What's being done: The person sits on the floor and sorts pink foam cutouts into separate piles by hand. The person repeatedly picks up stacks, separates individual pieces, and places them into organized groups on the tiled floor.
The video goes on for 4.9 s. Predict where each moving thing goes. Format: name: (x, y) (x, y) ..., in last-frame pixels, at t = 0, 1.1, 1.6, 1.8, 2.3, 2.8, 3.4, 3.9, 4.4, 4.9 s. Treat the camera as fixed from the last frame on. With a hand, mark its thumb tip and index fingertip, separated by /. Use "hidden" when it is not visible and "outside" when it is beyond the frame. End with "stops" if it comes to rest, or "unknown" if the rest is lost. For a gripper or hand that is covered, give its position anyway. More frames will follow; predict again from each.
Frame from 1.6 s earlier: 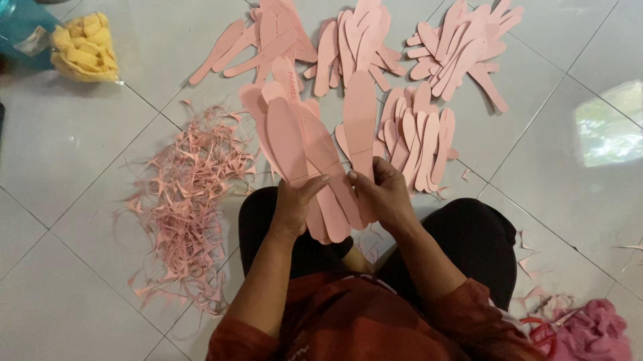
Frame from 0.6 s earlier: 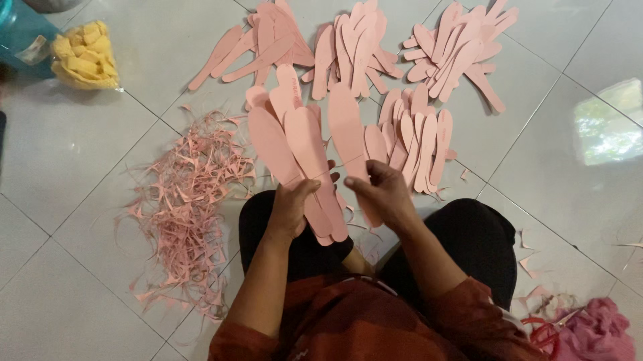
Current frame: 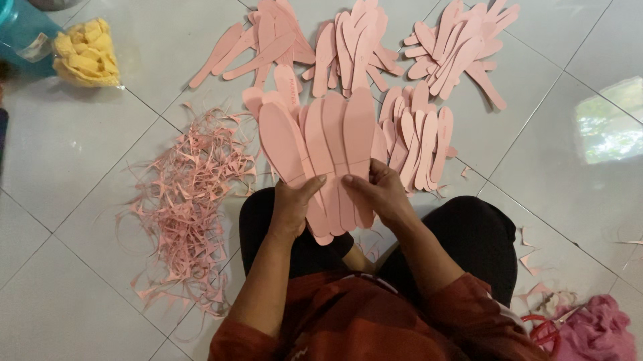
stack of wide pink foam cutouts: (294, 162) (299, 164) (297, 161) (314, 159) (316, 165) (348, 172) (321, 160) (315, 158) (264, 139) (322, 164)
small bunch of wide pink foam cutouts: (347, 158) (360, 157) (373, 161) stops
left hand: (323, 178)/(318, 163) (315, 178)/(319, 159) (289, 162)/(312, 159) (301, 163)/(317, 159) (326, 177)/(329, 172) (368, 202)/(362, 185) (336, 174)/(334, 159) (327, 178)/(322, 158) (293, 161)/(280, 146) (328, 188)/(322, 162)
right hand: (349, 180)/(348, 172) (356, 165)/(350, 166) (336, 166)/(339, 158) (333, 187)/(345, 185) (395, 176)/(392, 173) (363, 170)/(386, 150) (367, 170)/(366, 157) (356, 178)/(362, 169) (349, 175)/(354, 167) (345, 163)/(357, 132)

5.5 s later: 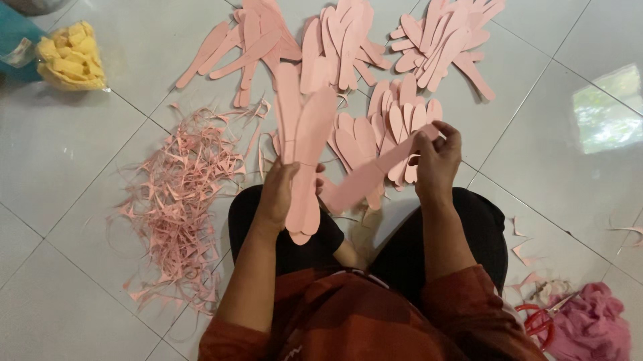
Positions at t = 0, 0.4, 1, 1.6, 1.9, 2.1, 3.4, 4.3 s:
stack of wide pink foam cutouts: (303, 155) (295, 147) (308, 157) (316, 153) (254, 137) (273, 147) (306, 172) (313, 176)
wide pink foam cutout: (382, 166) (370, 145) hidden hidden hidden (369, 147) (369, 147) hidden
wide pink foam cutout: (311, 155) (317, 152) (354, 159) (346, 173) (368, 166) (341, 172) (326, 174) (371, 176)
left hand: (298, 161)/(306, 146) (307, 161)/(297, 145) (312, 164)/(314, 153) (325, 181)/(312, 160) (255, 148)/(261, 139) (260, 152)/(281, 149) (308, 160)/(307, 147) (310, 170)/(319, 163)
right hand: (422, 134)/(433, 124) (386, 170)/(400, 159) (360, 172)/(355, 166) (356, 177)/(354, 170) (358, 171)/(360, 168) (340, 169)/(344, 175) (331, 182)/(335, 169) (392, 144)/(408, 120)

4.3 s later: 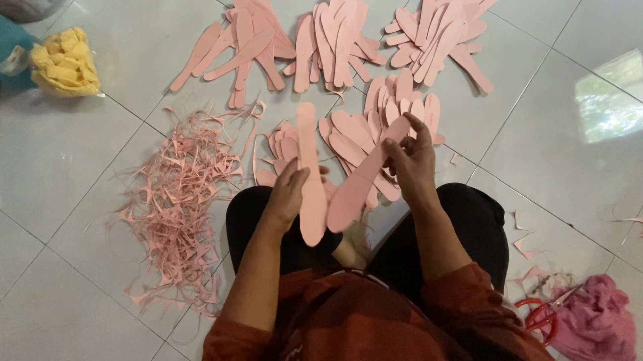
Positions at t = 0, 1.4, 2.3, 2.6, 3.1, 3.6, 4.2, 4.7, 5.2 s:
stack of wide pink foam cutouts: (310, 175) (307, 173) (311, 182) (306, 175) (286, 166) stops
small bunch of wide pink foam cutouts: (354, 160) (354, 160) (354, 160) (354, 155) (347, 148) (343, 151) (336, 146) (340, 143) (340, 143)
wide pink foam cutout: (369, 173) (323, 151) (365, 149) (361, 137) hidden hidden hidden hidden hidden
stack of narrow pink foam cutouts: (404, 112) (404, 112) (404, 112) (404, 112) (404, 112) (404, 112) (402, 123) (401, 129) (405, 124)
left hand: (307, 169)/(316, 162) (289, 160)/(265, 142) (319, 141)/(301, 113) (313, 140)/(256, 119) (299, 174)/(255, 148) (359, 166)/(313, 149) (349, 168)/(314, 141) (389, 151)/(352, 125) (392, 160)/(387, 151)
right hand: (389, 141)/(404, 116) (369, 155)/(377, 150) (371, 143)/(372, 146) (341, 179)/(379, 129) (337, 169)/(348, 139) (357, 162)/(379, 152) (391, 150)/(414, 137) (412, 153)/(420, 166) (381, 154)/(405, 153)

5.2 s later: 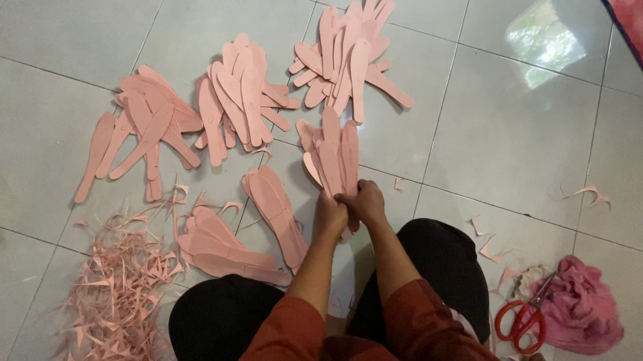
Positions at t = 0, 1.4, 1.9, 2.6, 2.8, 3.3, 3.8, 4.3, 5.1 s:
stack of narrow pink foam cutouts: (335, 168) (297, 144) (304, 183) (311, 187) (316, 197) (306, 197) (304, 200) (313, 205) (310, 207)
narrow pink foam cutout: hidden (345, 141) (344, 158) (334, 181) (336, 178) (340, 194) (353, 170) (333, 194) (341, 179)
left hand: (340, 195)/(335, 184) (327, 158)/(299, 139) (297, 173)/(316, 173) (333, 187)/(339, 175) (326, 192)/(336, 175) (313, 186)/(310, 172) (319, 194)/(305, 180) (327, 198)/(315, 185) (324, 201)/(309, 187)
right hand: (328, 191)/(353, 181) (333, 239)/(334, 224) (347, 169)/(350, 164) (354, 198)/(348, 193) (356, 196)/(347, 192) (328, 212)/(335, 205) (341, 185)/(344, 183) (333, 189)/(334, 188) (372, 160)/(391, 142)

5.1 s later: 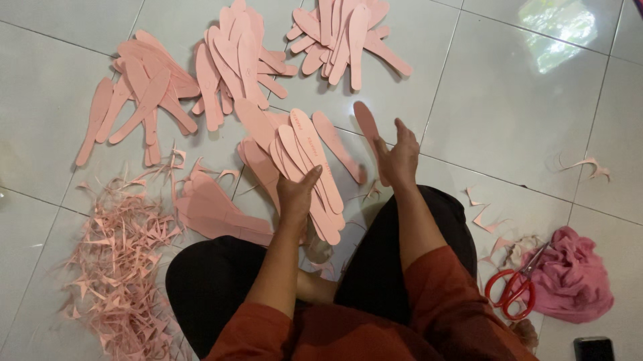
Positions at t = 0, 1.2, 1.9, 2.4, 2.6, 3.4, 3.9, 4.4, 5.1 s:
narrow pink foam cutout: hidden hidden hidden (306, 165) (327, 157) (373, 135) stops
narrow pink foam cutout: hidden hidden hidden hidden hidden (319, 177) (339, 167) (339, 171) (385, 137)
left hand: (320, 170)/(305, 157) (316, 172)/(300, 157) (313, 169)/(310, 153) (311, 164)/(299, 147) (314, 166)/(300, 153) (306, 173)/(306, 153) (312, 170)/(306, 153) (324, 170)/(309, 157) (316, 164)/(307, 152)
right hand: (368, 130)/(389, 112) (330, 167)/(335, 145) (335, 156)/(337, 142) (338, 159)/(337, 146) (335, 167)/(334, 156) (351, 152)/(357, 142) (331, 165)/(333, 162) (329, 170)/(330, 165) (342, 164)/(343, 158)

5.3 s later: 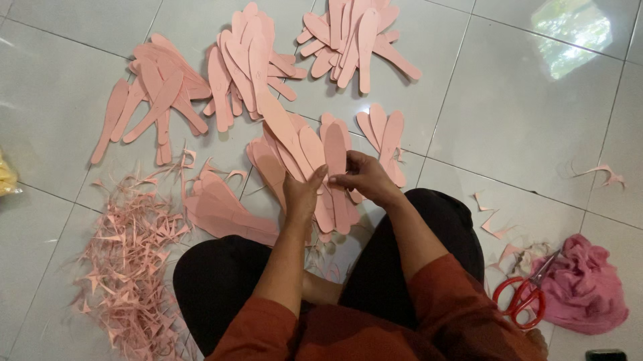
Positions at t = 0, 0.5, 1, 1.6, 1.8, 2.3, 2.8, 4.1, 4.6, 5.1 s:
stack of narrow pink foam cutouts: (305, 165) (306, 170) (314, 176) (301, 167) (301, 167) (316, 168) (330, 173) (325, 173) (315, 169) (317, 165)
narrow pink foam cutout: (338, 175) (352, 171) hidden hidden hidden hidden hidden hidden hidden hidden
narrow pink foam cutout: hidden (304, 140) (355, 146) (334, 168) (335, 168) (395, 142) stops
left hand: (326, 168)/(310, 156) (325, 173)/(315, 167) (314, 166)/(319, 159) (325, 162)/(306, 152) (328, 162)/(309, 154) (337, 166)/(327, 162) (338, 176)/(336, 158) (327, 169)/(328, 159) (336, 173)/(322, 160) (335, 164)/(327, 155)
right hand: (331, 179)/(332, 166) (338, 155)/(369, 122) (352, 151)/(349, 146) (336, 169)/(333, 169) (335, 169)/(331, 170) (376, 137)/(404, 117) (339, 159)/(341, 164) (343, 157)/(345, 153) (338, 156)/(338, 156) (349, 150)/(342, 152)

